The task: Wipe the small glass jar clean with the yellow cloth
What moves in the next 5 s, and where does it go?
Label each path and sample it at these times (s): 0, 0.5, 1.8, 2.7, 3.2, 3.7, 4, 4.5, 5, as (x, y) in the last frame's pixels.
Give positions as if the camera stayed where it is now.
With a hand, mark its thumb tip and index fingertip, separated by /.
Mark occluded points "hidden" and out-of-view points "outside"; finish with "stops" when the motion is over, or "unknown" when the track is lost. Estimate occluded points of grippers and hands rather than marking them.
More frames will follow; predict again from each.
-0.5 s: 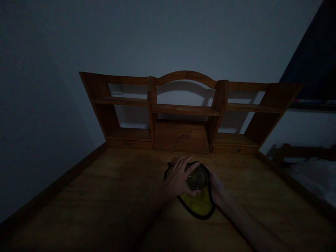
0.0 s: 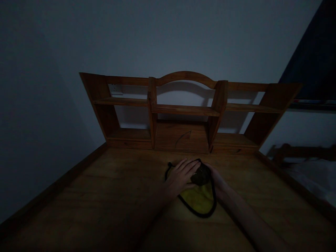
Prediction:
left hand: (198, 188)/(202, 164) (193, 179)/(209, 170) (203, 185)/(197, 160) (200, 189)/(200, 163) (202, 184)/(201, 163) (202, 187)/(200, 165) (200, 187)/(202, 167) (194, 180)/(208, 175) (203, 186)/(197, 160)

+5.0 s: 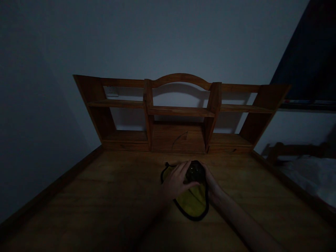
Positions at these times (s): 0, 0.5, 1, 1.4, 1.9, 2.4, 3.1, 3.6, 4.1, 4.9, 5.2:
small glass jar: (194, 173) (194, 174) (195, 172) (193, 172) (195, 176) (194, 174) (192, 172) (194, 174) (189, 171) (185, 167) (184, 167)
yellow cloth with black trim: (191, 197) (191, 198) (190, 195) (189, 195) (189, 199) (190, 198) (190, 197) (191, 201) (190, 197) (195, 178) (190, 180)
left hand: (199, 186)/(193, 161) (197, 187)/(196, 164) (194, 184)/(199, 166) (197, 184)/(192, 159) (196, 190)/(198, 164) (199, 189)/(196, 162) (198, 185)/(191, 158) (198, 188)/(194, 160) (195, 180)/(189, 157) (188, 173)/(184, 154) (185, 173)/(184, 155)
right hand: (200, 164)/(194, 164) (200, 163)/(195, 163) (203, 163)/(197, 161) (200, 162)/(196, 160) (198, 164)/(192, 166) (199, 164)/(193, 164) (197, 164)/(190, 164) (200, 164)/(193, 166) (200, 163)/(193, 163) (200, 164)/(200, 157) (193, 179)/(186, 164)

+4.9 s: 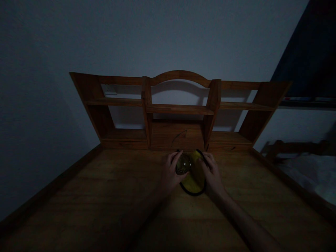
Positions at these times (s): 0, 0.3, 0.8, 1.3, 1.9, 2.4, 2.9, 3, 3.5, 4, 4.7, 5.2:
small glass jar: (184, 165) (183, 165) (182, 165) (183, 165) (182, 165) (182, 164) (181, 163) (180, 163) (184, 165) (187, 168) (188, 176) (187, 173)
yellow cloth with black trim: (194, 176) (189, 177) (187, 182) (189, 177) (187, 182) (189, 173) (187, 178) (188, 177) (193, 173) (190, 178) (188, 184) (189, 184)
left hand: (187, 171)/(183, 152) (184, 170)/(183, 153) (181, 172)/(184, 154) (181, 170)/(184, 153) (181, 169)/(182, 153) (183, 169)/(184, 154) (181, 167)/(183, 152) (180, 165)/(180, 151) (188, 171)/(183, 153) (190, 175)/(185, 156) (193, 185)/(191, 162) (194, 182)/(187, 160)
right hand: (199, 161)/(199, 155) (192, 177)/(185, 162) (189, 179)/(180, 169) (190, 179)/(185, 162) (191, 179)/(181, 170) (194, 178)/(186, 162) (191, 177)/(182, 166) (192, 176)/(185, 163) (202, 158)/(190, 156) (195, 164)/(191, 158) (195, 169)/(191, 169) (193, 167)/(190, 160)

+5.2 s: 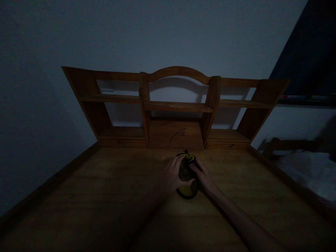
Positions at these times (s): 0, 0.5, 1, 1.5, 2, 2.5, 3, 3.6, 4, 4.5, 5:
left hand: (193, 180)/(186, 157) (195, 186)/(190, 162) stops
right hand: (192, 165)/(189, 158) (192, 168)/(188, 165) (193, 163)/(189, 160) (191, 167)/(189, 161) (191, 166)/(187, 165) (191, 166)/(188, 163) stops

